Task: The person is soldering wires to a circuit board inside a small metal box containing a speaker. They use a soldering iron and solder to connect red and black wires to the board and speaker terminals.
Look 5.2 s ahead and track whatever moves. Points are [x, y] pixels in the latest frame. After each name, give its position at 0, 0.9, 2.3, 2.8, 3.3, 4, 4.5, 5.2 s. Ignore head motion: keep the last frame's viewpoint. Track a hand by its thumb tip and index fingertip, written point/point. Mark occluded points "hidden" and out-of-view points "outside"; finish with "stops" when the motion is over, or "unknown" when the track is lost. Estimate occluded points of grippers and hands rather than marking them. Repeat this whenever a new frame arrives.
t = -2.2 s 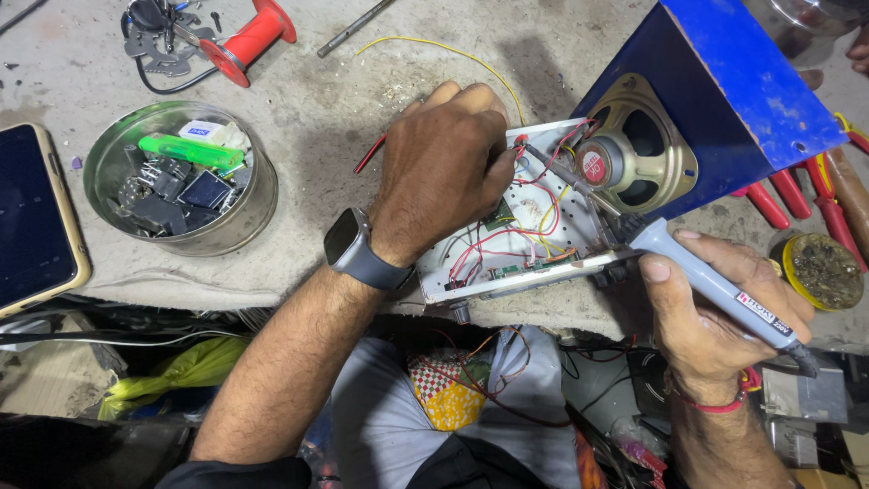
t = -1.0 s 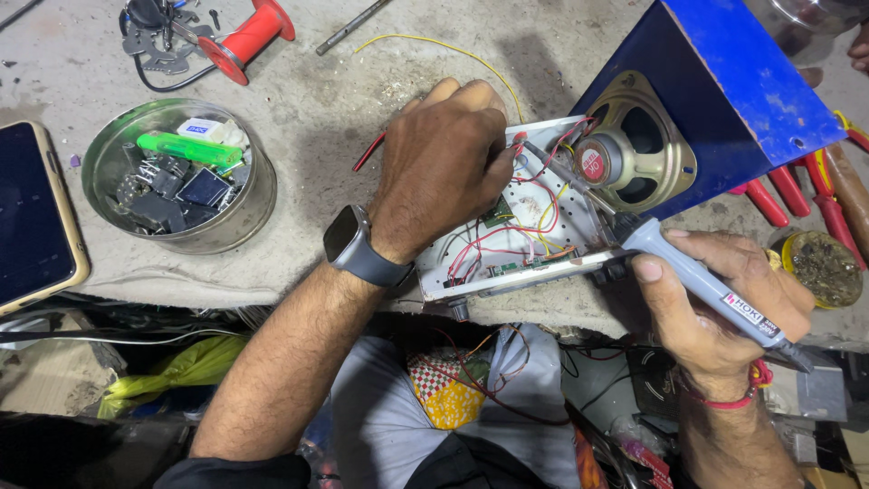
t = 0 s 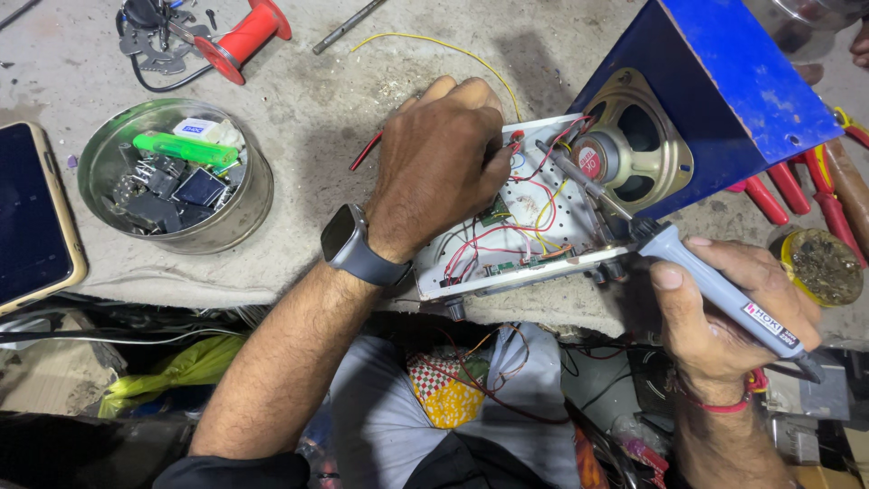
white metal chassis with circuit board: [520, 220] [520, 220] [520, 220] [520, 220] [506, 213] [507, 215] [553, 248] [538, 360]
red and black wire: [367, 149] hidden [362, 159] [491, 95] [472, 113] [464, 102] [424, 101] [431, 147]
left hand: [502, 151]/[485, 152] [473, 169]/[464, 157] [494, 152]/[477, 159] [490, 96]/[463, 113] [487, 128]/[496, 121] [457, 95]/[446, 90] [399, 87]/[411, 73] [458, 107]/[442, 112]
right hand: [665, 267]/[701, 250] outside [681, 358]/[678, 356] [585, 315]/[625, 290] [562, 284]/[571, 260] [576, 278]/[580, 259] [612, 290]/[641, 256] [489, 154]/[508, 77]

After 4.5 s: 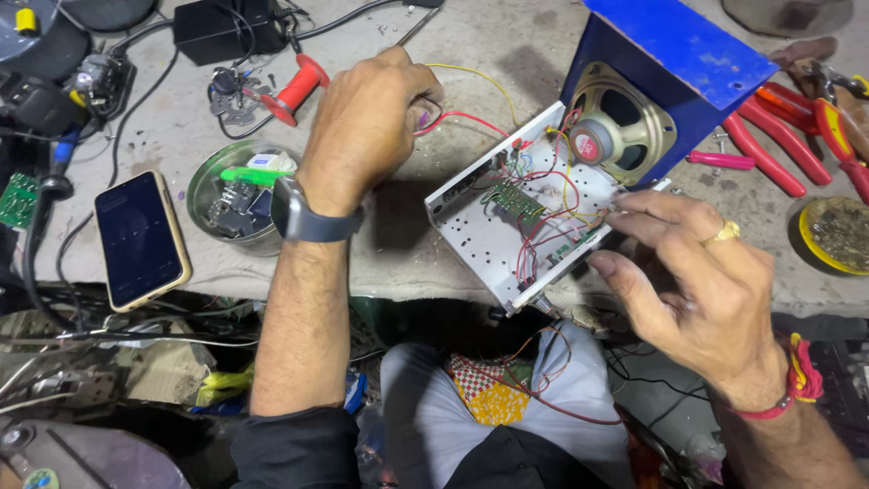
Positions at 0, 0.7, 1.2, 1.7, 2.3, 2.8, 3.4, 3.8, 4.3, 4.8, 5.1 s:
white metal chassis with circuit board: [527, 213] [504, 288] [504, 288] [504, 288] [504, 288] [504, 288] [504, 288] [504, 288] [531, 203] [551, 198] [578, 194]
red and black wire: [437, 120] [436, 151] [433, 170] [442, 161] [474, 152] [468, 153] [494, 158] [436, 151] [489, 121] [479, 122] [496, 126]
left hand: [416, 111]/[425, 98] [452, 117]/[442, 123] [395, 135]/[399, 138] [411, 153]/[417, 134] [466, 184]/[467, 164] [467, 195]/[471, 178] [493, 182]/[505, 168] [453, 136]/[466, 124] [456, 136]/[460, 123] [458, 158]/[459, 146] [472, 149]/[474, 148]
right hand: [603, 256]/[622, 222] [480, 150]/[484, 88] [486, 212]/[462, 203] [476, 167]/[500, 156] [503, 184]/[522, 147] [485, 194]/[490, 168] [524, 166]/[548, 174] [613, 235]/[701, 145] [629, 229]/[707, 182] [648, 183]/[676, 126] [671, 166]/[677, 112]

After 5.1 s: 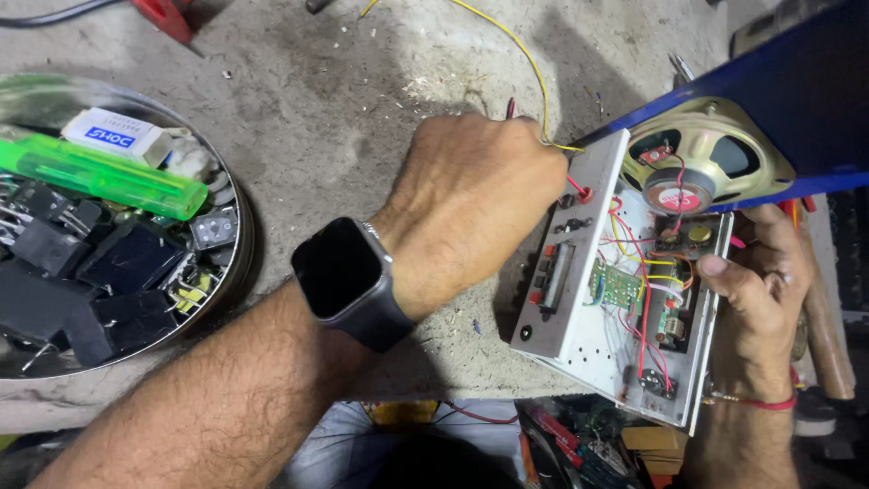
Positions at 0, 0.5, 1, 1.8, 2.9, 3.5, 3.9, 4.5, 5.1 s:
white metal chassis with circuit board: [627, 283] [640, 285] [642, 284] [598, 288] [600, 314] stops
red and black wire: [563, 174] [520, 107] [522, 112] [570, 174] [567, 196] [644, 284] [635, 256] [612, 227] [606, 249]
left hand: [518, 191]/[518, 188] [566, 196]/[559, 197] [560, 206]/[558, 205] [539, 205]/[565, 195] [554, 212]/[589, 177] [619, 315]/[645, 290] [646, 223]/[588, 252] [604, 202]/[582, 193] [596, 211]/[573, 191]
right hand: [712, 266]/[723, 203] [720, 264]/[739, 195] [719, 260]/[738, 197] [683, 262]/[703, 197] [597, 228]/[640, 195] [678, 304]/[756, 298] [661, 264]/[748, 248] [637, 274]/[657, 254] [653, 293]/[661, 284]

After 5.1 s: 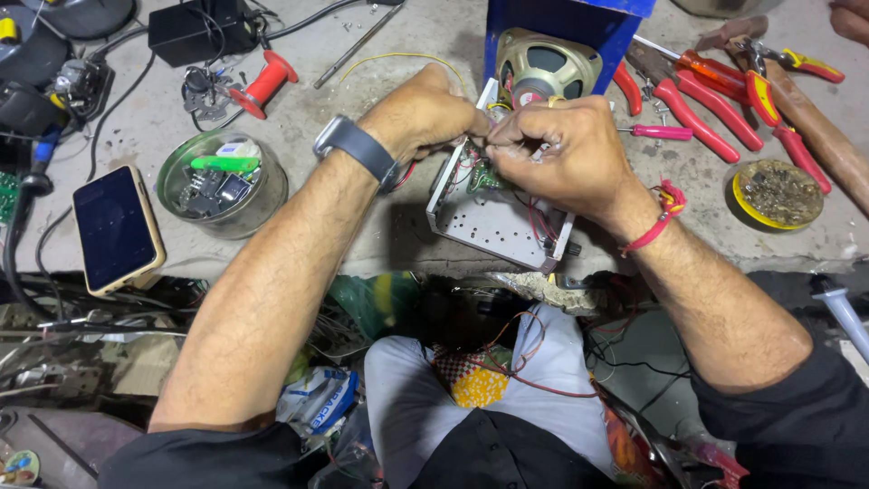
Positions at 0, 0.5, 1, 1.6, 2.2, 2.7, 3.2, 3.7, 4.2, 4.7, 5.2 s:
red and black wire: [482, 139] [502, 125] [484, 121] [485, 123] [472, 120] [475, 126] [483, 127] [496, 122] [508, 125] [511, 127] [503, 122]
left hand: [488, 123]/[466, 115] [503, 122]/[480, 132] [478, 128]/[464, 133] [481, 127]/[463, 123] [451, 115]/[453, 119] [473, 124]/[480, 134] [481, 121]/[488, 130] [487, 117]/[493, 120] [487, 131]/[505, 118] [499, 148]/[495, 140] [456, 109]/[463, 90]
right hand: [500, 148]/[503, 140] [528, 128]/[534, 119] [496, 98]/[504, 102] [507, 109]/[504, 108] [490, 119]/[489, 119] [484, 134]/[491, 120] [489, 134]/[494, 116] [508, 126]/[511, 117] [520, 117]/[534, 111] [521, 115]/[540, 116] [537, 108]/[549, 93]

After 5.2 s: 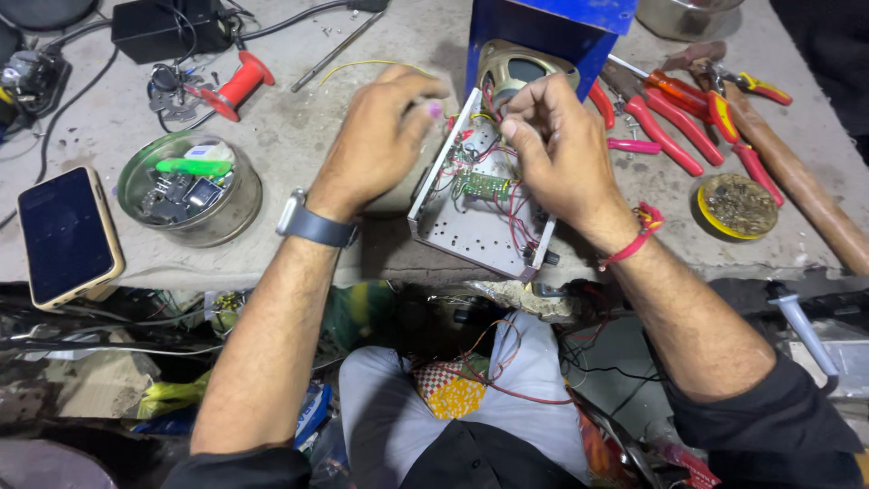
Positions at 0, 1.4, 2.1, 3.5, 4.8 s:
red and black wire: [482, 133] [427, 134] [340, 152] stops
yellow tin of soldering flux: [736, 206] [736, 206] [736, 206] [736, 206] [503, 145]
left hand: [436, 119]/[442, 100] [406, 119]/[405, 113] [468, 161]/[474, 146] [469, 161]/[478, 147] [475, 150]/[469, 146]
right hand: [515, 120]/[526, 106] [493, 154]/[515, 135] [477, 156]/[485, 113] [700, 222]/[794, 193] [508, 188]/[520, 107]

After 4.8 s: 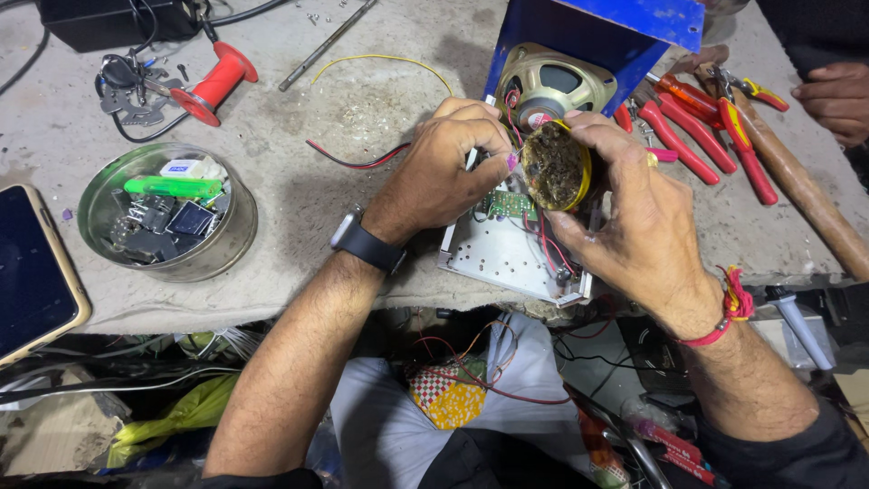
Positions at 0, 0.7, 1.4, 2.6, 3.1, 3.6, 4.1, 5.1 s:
grey soldering iron: [789, 311] [789, 311] hidden outside outside outside outside outside
red and black wire: [360, 164] [359, 165] [356, 168] [497, 159] stops
yellow tin of soldering flux: [554, 166] [548, 170] [738, 199] [740, 225] stops
left hand: [510, 166]/[502, 161] [508, 167]/[503, 162] [498, 176]/[501, 165] [488, 170]/[491, 158] [483, 171]/[481, 162] stops
right hand: [554, 210]/[586, 130] [549, 214]/[582, 148] [690, 229]/[805, 195] outside outside outside outside outside

